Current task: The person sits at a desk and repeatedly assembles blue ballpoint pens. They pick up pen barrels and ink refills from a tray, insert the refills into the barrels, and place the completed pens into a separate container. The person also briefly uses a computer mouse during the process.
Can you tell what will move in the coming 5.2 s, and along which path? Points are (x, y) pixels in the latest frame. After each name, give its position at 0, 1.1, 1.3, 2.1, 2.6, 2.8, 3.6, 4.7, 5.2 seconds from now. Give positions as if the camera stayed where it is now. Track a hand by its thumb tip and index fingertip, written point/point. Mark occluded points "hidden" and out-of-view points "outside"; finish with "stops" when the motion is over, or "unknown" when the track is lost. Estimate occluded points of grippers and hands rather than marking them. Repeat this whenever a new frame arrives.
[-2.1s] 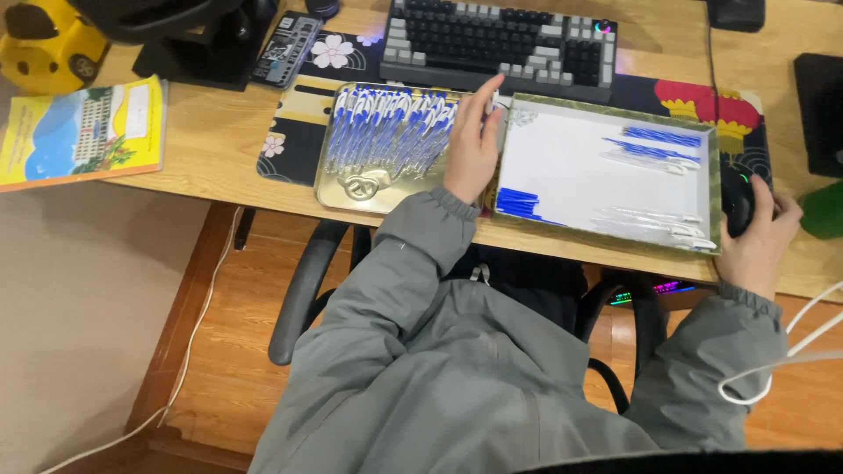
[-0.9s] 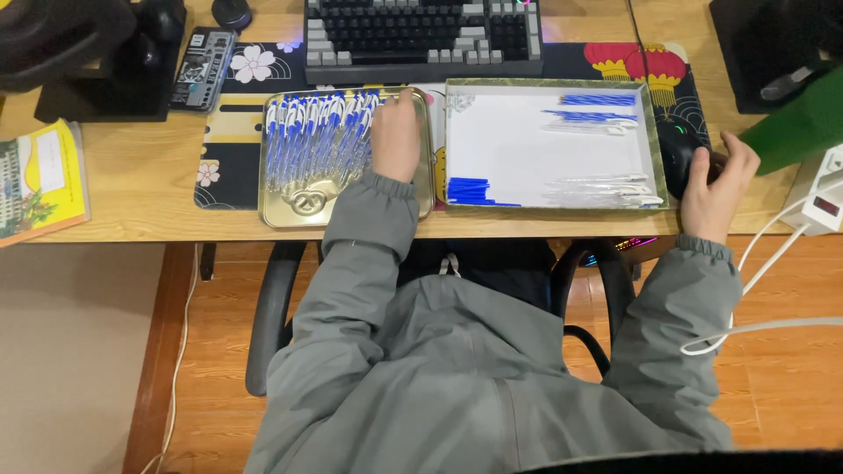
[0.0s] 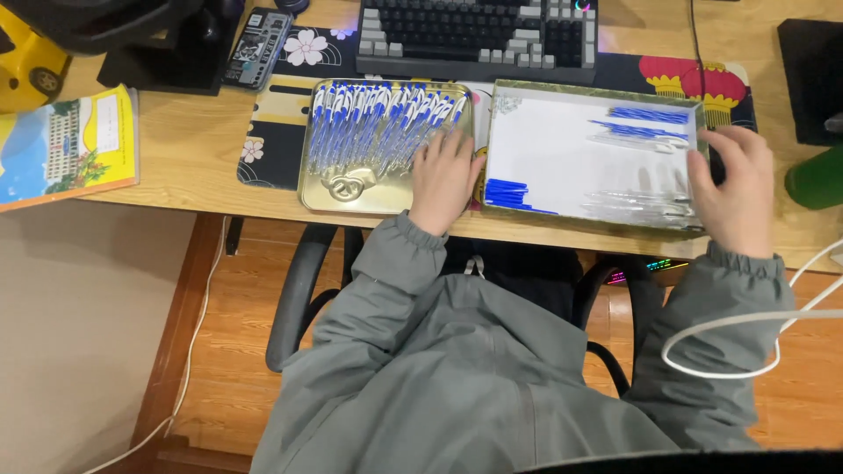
black computer mouse: (715, 163) (732, 176) (732, 177) (752, 186) stops
clear pen barrel with white clip: (640, 144) (640, 144) (640, 144) (640, 144) (630, 142) (627, 141) (508, 171) (785, 349) (590, 241)
left hand: (483, 159)/(470, 143) (475, 166)/(473, 146) (477, 166)/(474, 146) (495, 177)/(494, 158) (499, 180)/(501, 162) (499, 180)/(500, 158) (492, 184)/(502, 170) (750, 348)/(786, 336) (569, 253)/(593, 227)
right hand: (695, 156)/(701, 136) (728, 187)/(746, 161) (727, 189)/(747, 162) (675, 138)/(672, 137) (642, 150)/(646, 138) (643, 147)/(649, 159) (521, 125)/(512, 112) (520, 126)/(517, 129) (546, 163)/(543, 153)

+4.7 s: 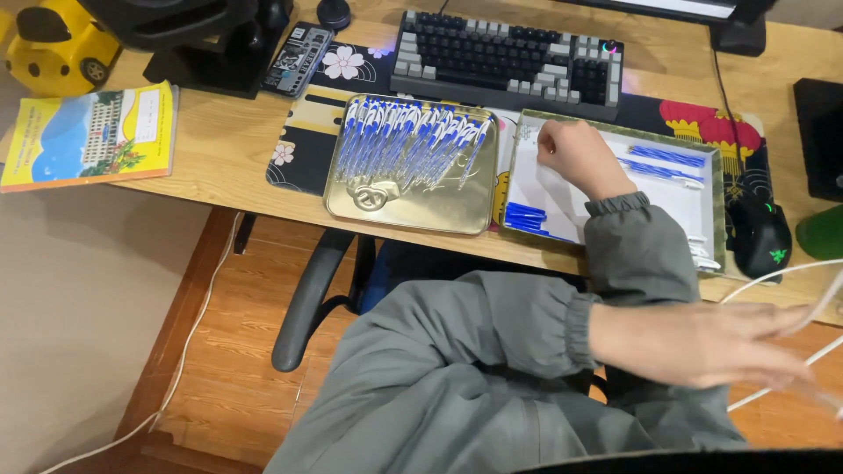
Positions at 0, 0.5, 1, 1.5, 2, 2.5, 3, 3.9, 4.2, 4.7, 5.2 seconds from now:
clear pen barrel with white clip: (806, 391) (612, 268) (583, 207) (568, 197) (565, 193) (529, 164) (534, 164) (534, 176) (537, 180) (553, 197) (556, 199)
thin blue ink refill: hidden hidden hidden hidden hidden hidden (654, 159) (652, 189) (649, 190) (664, 188) (664, 186)
left hand: (771, 387)/(808, 378) (593, 277)/(621, 254) (576, 213)/(586, 192) (571, 208)/(577, 188) (566, 204)/(568, 187) (531, 176)/(529, 163) (531, 175)/(531, 163) (533, 184)/(537, 174) (536, 189)/(538, 179) (550, 202)/(556, 193) (551, 204)/(557, 195)
right hand: (549, 150)/(545, 153) (579, 187)/(578, 178) (620, 195)/(623, 190) (609, 195)/(616, 189) (607, 194)/(606, 187) (668, 156)/(663, 153) (679, 163)/(683, 170) (672, 188)/(675, 163) (645, 188)/(642, 179) (668, 191)/(659, 183) (644, 190)/(657, 179)

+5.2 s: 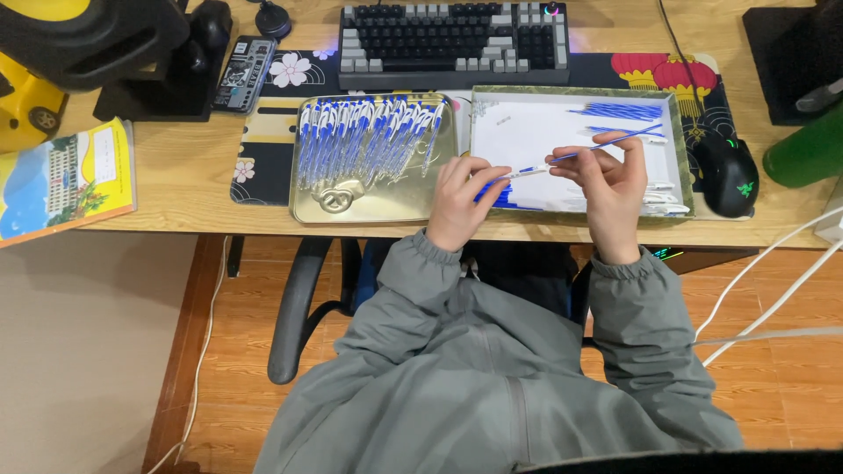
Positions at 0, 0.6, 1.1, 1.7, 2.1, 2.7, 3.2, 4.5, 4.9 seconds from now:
clear pen barrel with white clip: (514, 174) (511, 173) (476, 155) (480, 159) (480, 159) (512, 174) (513, 176) (512, 181) (499, 172)
thin blue ink refill: (606, 144) (577, 153) (476, 155) (477, 159) (475, 163) hidden hidden hidden hidden
blue plastic pen plunger: hidden hidden hidden hidden (502, 175) (533, 169) (576, 158) (564, 170) (547, 157)
left hand: (505, 179)/(509, 170) (504, 181)/(508, 169) (477, 163)/(474, 151) (480, 166)/(476, 154) (481, 169)/(480, 156) (507, 182)/(511, 173) (505, 181)/(508, 172) (507, 184)/(513, 174) (495, 181)/(494, 170)
right hand: (587, 150)/(599, 138) (546, 163)/(546, 159) (497, 185)/(495, 177) (499, 189)/(490, 173) (499, 183)/(494, 167) (521, 179)/(516, 167) (554, 170)/(562, 155) (543, 179)/(539, 172) (643, 144)/(643, 130)

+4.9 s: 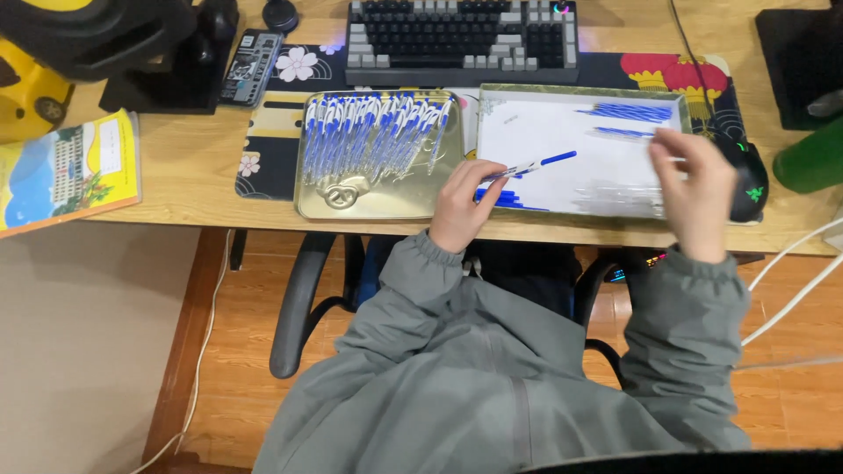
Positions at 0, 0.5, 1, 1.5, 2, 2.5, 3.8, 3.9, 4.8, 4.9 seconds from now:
black computer mouse: (746, 180) (721, 165) (711, 163) (709, 166) (716, 164) stops
clear pen barrel with white clip: (508, 172) (477, 155) (458, 158) (461, 173) (457, 179) stops
blue plastic pen plunger: (557, 158) (484, 118) (447, 112) (457, 130) (451, 138) (460, 156) (451, 146) (452, 146) hidden hidden
left hand: (504, 181)/(504, 170) (489, 173)/(453, 123) (476, 168)/(427, 117) (475, 170)/(448, 126) (464, 173)/(445, 127) (469, 172)/(462, 142) (475, 168)/(452, 124) (476, 169)/(451, 125) (471, 170)/(468, 144) (473, 171)/(471, 151)
right hand: (655, 147)/(656, 133) (709, 177)/(753, 143) (704, 181)/(733, 144) (702, 176)/(716, 145) (706, 179)/(739, 142) (710, 179)/(736, 143) (707, 179)/(735, 144) (707, 178)/(735, 146) (708, 176)/(738, 144) (710, 175)/(741, 143)

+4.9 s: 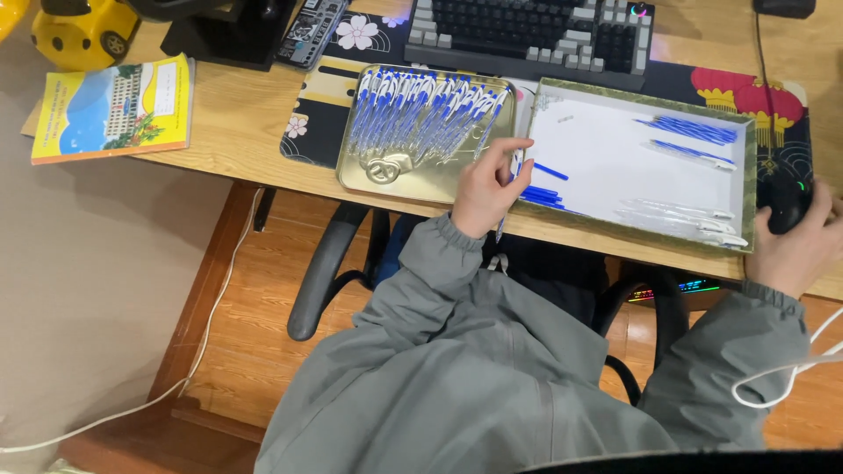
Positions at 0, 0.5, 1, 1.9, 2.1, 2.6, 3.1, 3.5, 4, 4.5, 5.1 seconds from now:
black computer mouse: (782, 199) (776, 201) (785, 199) (786, 201) (786, 197) (793, 202) (784, 204) (798, 218) stops
clear pen barrel with white clip: (511, 178) (511, 179) (514, 188) (401, 89) (391, 90) hidden hidden hidden hidden hidden hidden
clear pen barrel with white clip: (694, 158) (694, 158) (694, 158) (694, 158) (694, 158) (694, 158) (694, 158) (694, 158) (668, 156) (581, 166) (494, 124)
left hand: (528, 166)/(530, 146) (533, 164)/(525, 126) (538, 169)/(528, 157) (408, 92)/(395, 66) (398, 94)/(389, 78) (429, 100)/(421, 80) (548, 199)/(547, 186) (544, 218)/(540, 209) (520, 181)/(516, 179) (549, 197)/(547, 158) (481, 157)/(483, 144)
right hand: (772, 209)/(815, 180) (774, 210)/(794, 188) (768, 214)/(813, 178) (769, 211)/(824, 178) (767, 213)/(819, 184) (774, 211)/(822, 186) (773, 198)/(787, 179) (732, 196)/(738, 183) (683, 161)/(685, 163) (584, 167)/(593, 155) (576, 142)/(563, 125)

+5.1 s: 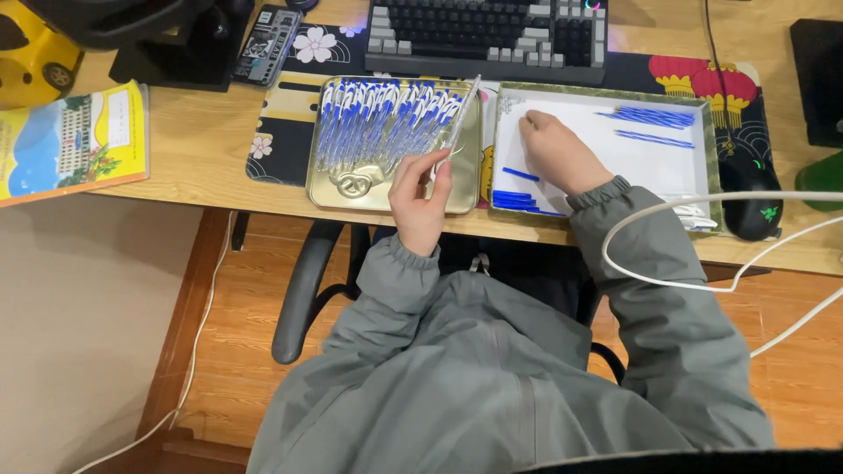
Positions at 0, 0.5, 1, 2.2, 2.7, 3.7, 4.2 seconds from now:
clear pen barrel with white clip: (456, 129) (456, 160) (507, 194) (493, 196) (519, 172) (516, 165) (514, 163)
thin blue ink refill: (655, 140) (655, 140) (655, 140) (655, 140) (655, 140) (647, 138) (636, 119)
small metal spring: (534, 124) (535, 131) (528, 191) (510, 187) hidden hidden hidden
left hand: (447, 163)/(447, 150) (454, 177)/(448, 162) (504, 203)/(510, 172) (506, 205)/(500, 166) (492, 189)/(492, 173) stops
right hand: (542, 138)/(528, 121) (542, 136)/(538, 129) (529, 195)/(532, 186) (512, 194)/(517, 186) (559, 165)/(560, 153) (664, 154)/(671, 167) (666, 139)/(668, 138)

